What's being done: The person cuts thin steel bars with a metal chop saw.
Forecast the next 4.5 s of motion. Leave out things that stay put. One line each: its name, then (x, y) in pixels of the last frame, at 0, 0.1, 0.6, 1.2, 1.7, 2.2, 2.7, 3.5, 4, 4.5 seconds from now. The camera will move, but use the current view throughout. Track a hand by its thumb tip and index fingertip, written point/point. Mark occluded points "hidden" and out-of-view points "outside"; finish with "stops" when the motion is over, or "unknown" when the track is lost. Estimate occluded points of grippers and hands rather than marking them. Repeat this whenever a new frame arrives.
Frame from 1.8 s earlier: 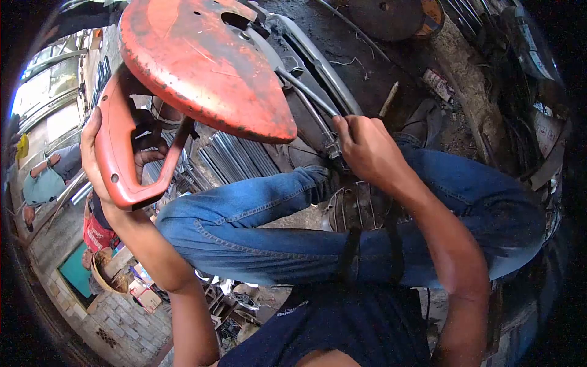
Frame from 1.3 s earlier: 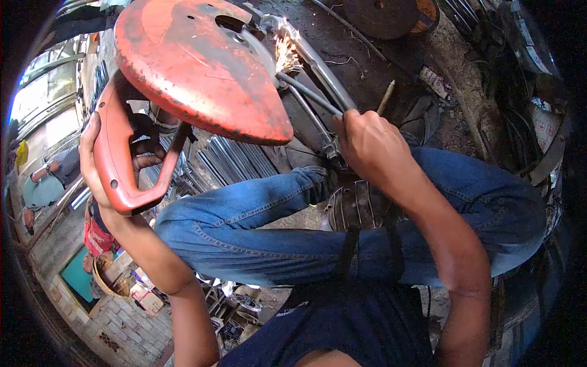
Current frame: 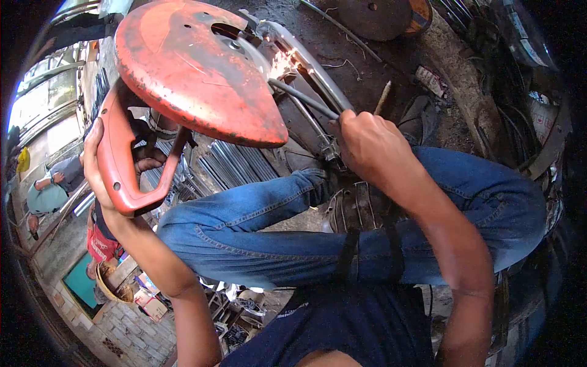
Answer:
thin steel bar: (305, 99) (307, 101) (306, 101) (304, 84) (303, 86) (298, 93) (303, 93) (302, 93) (302, 95) (306, 87)
right hand: (352, 131)/(354, 134) (352, 133)/(355, 136) (350, 135)/(354, 138) (324, 111)/(332, 119) (329, 108)/(331, 115) (324, 113)/(331, 122) (346, 125)/(345, 119) (345, 124)/(345, 120) (346, 129)/(344, 124) (328, 113)/(331, 114)

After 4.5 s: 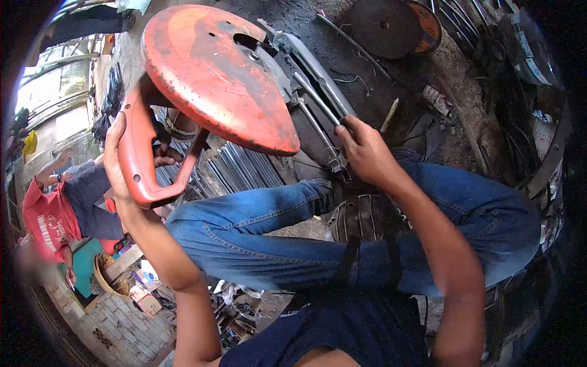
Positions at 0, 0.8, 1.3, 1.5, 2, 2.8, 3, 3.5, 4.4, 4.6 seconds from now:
thin steel bar: (319, 102) (319, 102) (314, 101) (309, 106) (311, 109) (312, 110) (312, 110) (314, 110) (325, 89) (323, 88)
right hand: (338, 128)/(340, 129) (339, 124)/(340, 137) (334, 122)/(344, 135) (330, 128)/(341, 137) (336, 136)/(344, 143) (340, 141)/(345, 139) (341, 141)/(345, 140) (346, 142)/(350, 142) (340, 121)/(333, 126) (340, 120)/(333, 124)

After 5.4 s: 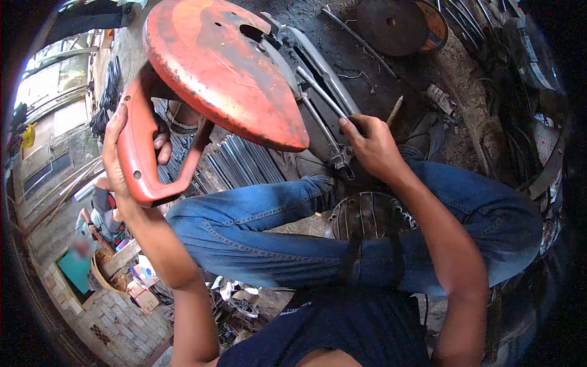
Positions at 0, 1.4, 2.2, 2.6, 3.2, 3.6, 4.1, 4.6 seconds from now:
thin steel bar: (323, 95) (320, 101) (318, 102) (318, 104) (336, 83) (329, 85) (322, 90) (318, 96)
left hand: (116, 105)/(146, 100) (117, 108)/(155, 107) (118, 109)/(151, 105) (116, 107)/(150, 106) (113, 106)/(149, 109) (113, 106)/(151, 113) (114, 106)/(144, 103) (113, 108)/(145, 104)
right hand: (341, 122)/(345, 126) (353, 133)/(354, 128) (355, 137)/(353, 134) (353, 139)/(353, 135) (347, 115)/(346, 115) (347, 115)/(345, 119) (339, 121)/(343, 118) (342, 124)/(346, 124)

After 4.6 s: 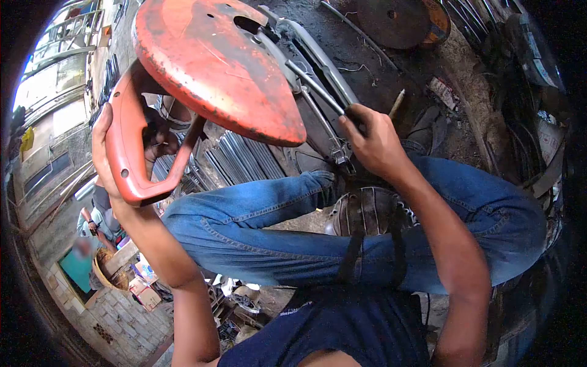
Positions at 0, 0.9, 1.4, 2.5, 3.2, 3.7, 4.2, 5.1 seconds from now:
thin steel bar: (317, 89) (321, 95) (321, 94) (317, 97) (335, 86) (328, 89) (327, 89) (320, 94)
right hand: (342, 118)/(347, 118) (356, 130)/(354, 126) (358, 127)/(356, 124) (356, 134)/(355, 130) (349, 120)/(348, 124) (349, 121)/(342, 132) (349, 118)/(343, 132) (342, 124)/(352, 133)

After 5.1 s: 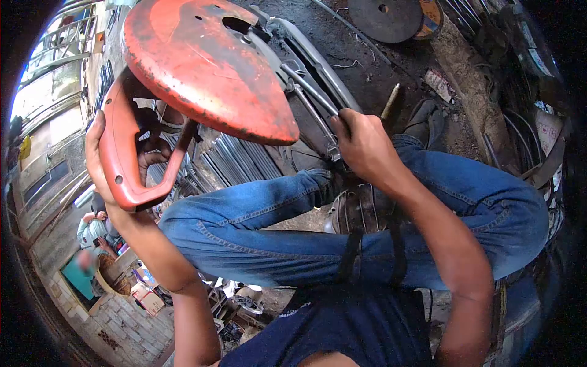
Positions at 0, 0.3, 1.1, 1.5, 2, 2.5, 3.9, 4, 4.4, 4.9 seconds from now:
thin steel bar: (311, 91) (312, 93) (314, 92) (313, 92) (307, 94) (326, 77) (340, 65) (339, 65) (337, 67) (325, 72)
right hand: (335, 121)/(345, 129) (348, 126)/(350, 126) (351, 123)/(351, 121) (351, 122)/(350, 117) (348, 130)/(345, 123) (346, 118)/(349, 112) (356, 102)/(344, 108) (356, 102)/(343, 110) (359, 98)/(344, 104) (350, 103)/(336, 115)

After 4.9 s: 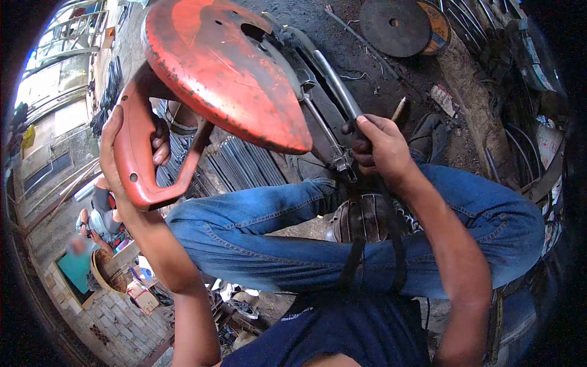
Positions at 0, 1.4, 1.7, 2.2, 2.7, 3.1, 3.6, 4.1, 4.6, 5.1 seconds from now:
thin steel bar: (338, 84) (326, 103) (326, 104) (328, 105) (326, 105) (325, 105) (325, 106) (328, 92) (330, 92) (326, 96)
left hand: (115, 108)/(148, 109) (124, 116)/(155, 112) (111, 123)/(151, 108) (112, 116)/(152, 104) (124, 109)/(154, 109) (126, 112)/(158, 111) (124, 111)/(153, 109) (110, 117)/(140, 104) (137, 107)/(149, 116) (115, 113)/(141, 102)
right hand: (360, 116)/(346, 127) (360, 134)/(361, 135) (361, 133)/(361, 133) (365, 134)/(364, 136) (363, 137)/(363, 133) (362, 138)/(363, 134) (364, 138)/(363, 138) (354, 117)/(349, 130) (354, 120)/(345, 140) (346, 122)/(349, 133)

